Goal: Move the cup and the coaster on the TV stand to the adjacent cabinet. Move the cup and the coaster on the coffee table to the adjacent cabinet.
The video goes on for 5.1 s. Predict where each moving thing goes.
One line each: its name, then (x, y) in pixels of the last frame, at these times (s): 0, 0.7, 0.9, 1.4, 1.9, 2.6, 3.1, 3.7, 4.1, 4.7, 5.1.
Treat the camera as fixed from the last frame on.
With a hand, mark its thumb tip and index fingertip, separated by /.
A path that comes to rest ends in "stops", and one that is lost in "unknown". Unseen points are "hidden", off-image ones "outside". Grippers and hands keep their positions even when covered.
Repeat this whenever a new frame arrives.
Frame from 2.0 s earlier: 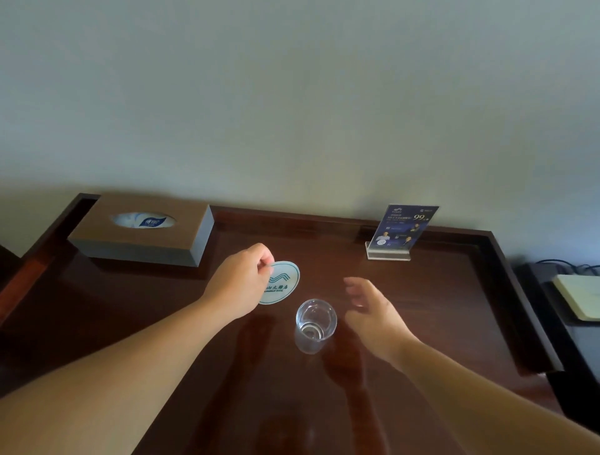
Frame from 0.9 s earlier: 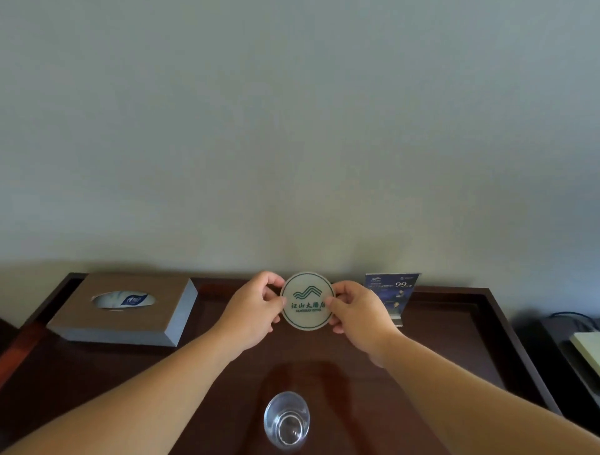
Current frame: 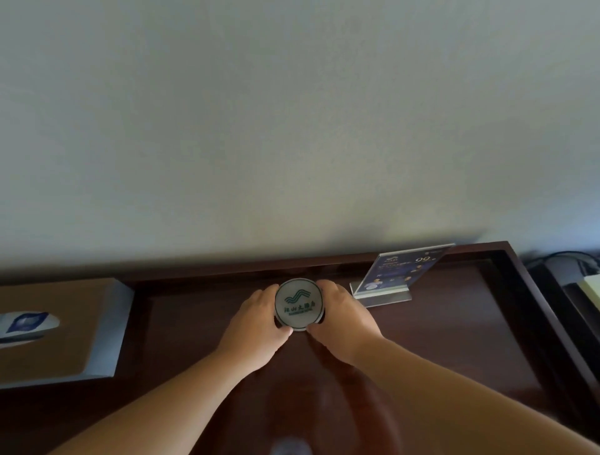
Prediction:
clear drinking glass: (292, 448) (292, 448) (292, 448) (292, 448) (292, 448) outside (310, 380) (304, 287) (304, 285) (303, 291) (303, 291)
left hand: (291, 322)/(289, 296) (294, 319)/(289, 285) (285, 314)/(274, 277) (236, 389)/(250, 349) outside/(226, 448) outside outside/(201, 443) (226, 377)/(233, 338) (235, 357)/(241, 323) (247, 360)/(254, 325) (296, 414)/(313, 374)
right hand: (308, 320)/(313, 288) (312, 314)/(318, 285) (315, 315)/(318, 284) (322, 360)/(317, 339) outside/(317, 444) outside/(283, 454) (281, 439)/(301, 360) (286, 311)/(301, 264) (287, 308)/(301, 262) (303, 320)/(326, 266) (370, 391)/(383, 342)

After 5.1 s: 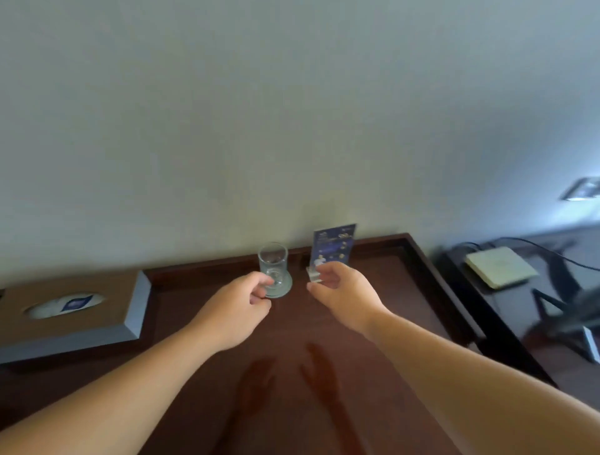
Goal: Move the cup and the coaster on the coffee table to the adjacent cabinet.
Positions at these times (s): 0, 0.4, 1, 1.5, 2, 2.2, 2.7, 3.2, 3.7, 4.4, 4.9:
left hand: (268, 299)/(276, 280) (360, 383)/(374, 362) unknown
right hand: (307, 285)/(316, 269) (417, 389)/(419, 361) unknown

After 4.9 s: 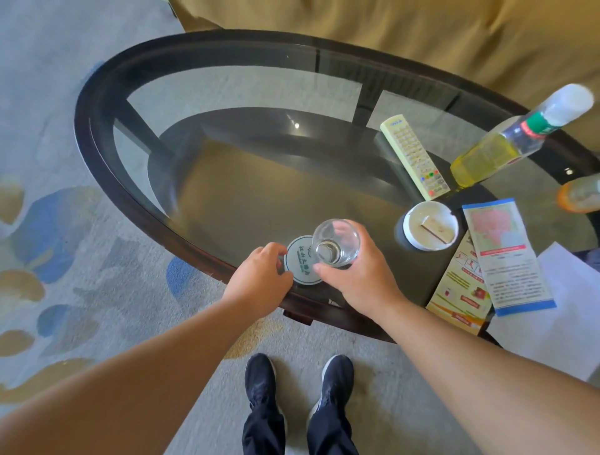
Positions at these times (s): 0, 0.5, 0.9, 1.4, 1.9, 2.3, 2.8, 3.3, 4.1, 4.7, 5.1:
round white coaster with green logo: (306, 260) (310, 259) (310, 260) (300, 249) (135, 173) hidden hidden hidden hidden hidden hidden
clear drinking glass: (334, 245) (363, 245) (362, 244) (372, 229) (406, 104) hidden hidden hidden hidden hidden hidden
left hand: (287, 267)/(286, 245) (304, 258)/(288, 244) (304, 254)/(288, 241) (289, 231)/(285, 239) (108, 116)/(110, 136) unknown
right hand: (313, 268)/(333, 225) (342, 266)/(359, 226) (341, 265)/(358, 226) (349, 252)/(368, 208) (353, 169)/(388, 62) unknown

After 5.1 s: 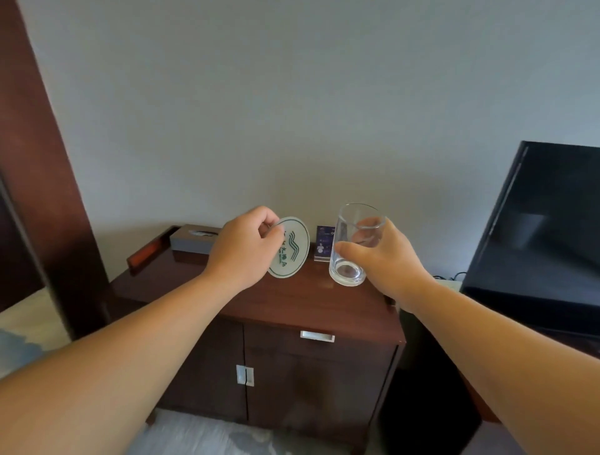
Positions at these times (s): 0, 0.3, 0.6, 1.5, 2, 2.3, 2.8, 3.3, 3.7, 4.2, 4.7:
round white coaster with green logo: (287, 247) (259, 237) (230, 224) (235, 223) (240, 241) (241, 250) (241, 253) (249, 238) (257, 237) (263, 248) (268, 252)
clear drinking glass: (355, 244) (314, 231) (277, 219) (261, 228) (257, 250) (253, 260) (250, 267) stops
left hand: (281, 225)/(279, 233) (253, 217)/(251, 225) (224, 208)/(222, 213) (232, 212)/(232, 215) (238, 231)/(238, 234) (239, 239)/(239, 242) (239, 243)/(239, 245) (242, 232)/(246, 229) (247, 233)/(252, 227) (255, 248)/(258, 239) (265, 256)/(264, 250)
right hand: (335, 244)/(354, 225) (297, 230)/(311, 214) (261, 218)/(276, 206) (251, 230)/(260, 220) (247, 253)/(256, 243) (243, 263)/(251, 253) (241, 273)/(248, 259) (269, 254)/(271, 246) (262, 245)/(270, 241) (265, 249)/(275, 246) (268, 254)/(272, 252)

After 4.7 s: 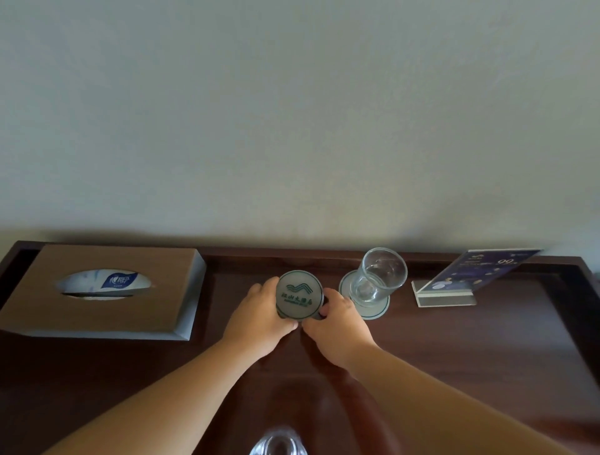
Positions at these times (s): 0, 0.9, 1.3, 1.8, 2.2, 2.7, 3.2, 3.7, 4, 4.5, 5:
clear drinking glass: (278, 445) (278, 445) (278, 445) (278, 445) (278, 445) (278, 445) (281, 442) (284, 448) (291, 419) (294, 314) (304, 273)
left hand: (300, 322)/(289, 289) (304, 309)/(282, 279) (299, 308)/(274, 270) (266, 337)/(260, 298) (241, 435)/(246, 377) outside/(249, 428) outside/(272, 422) outside/(282, 437) outside/(292, 409) (314, 348)/(284, 291) (321, 295)/(296, 255)
right hand: (305, 318)/(311, 299) (306, 310)/(312, 289) (307, 316)/(314, 289) (311, 349)/(316, 310) (314, 449)/(328, 390) outside outside outside/(346, 445) outside/(375, 414) (360, 392)/(360, 338) (349, 343)/(348, 308)

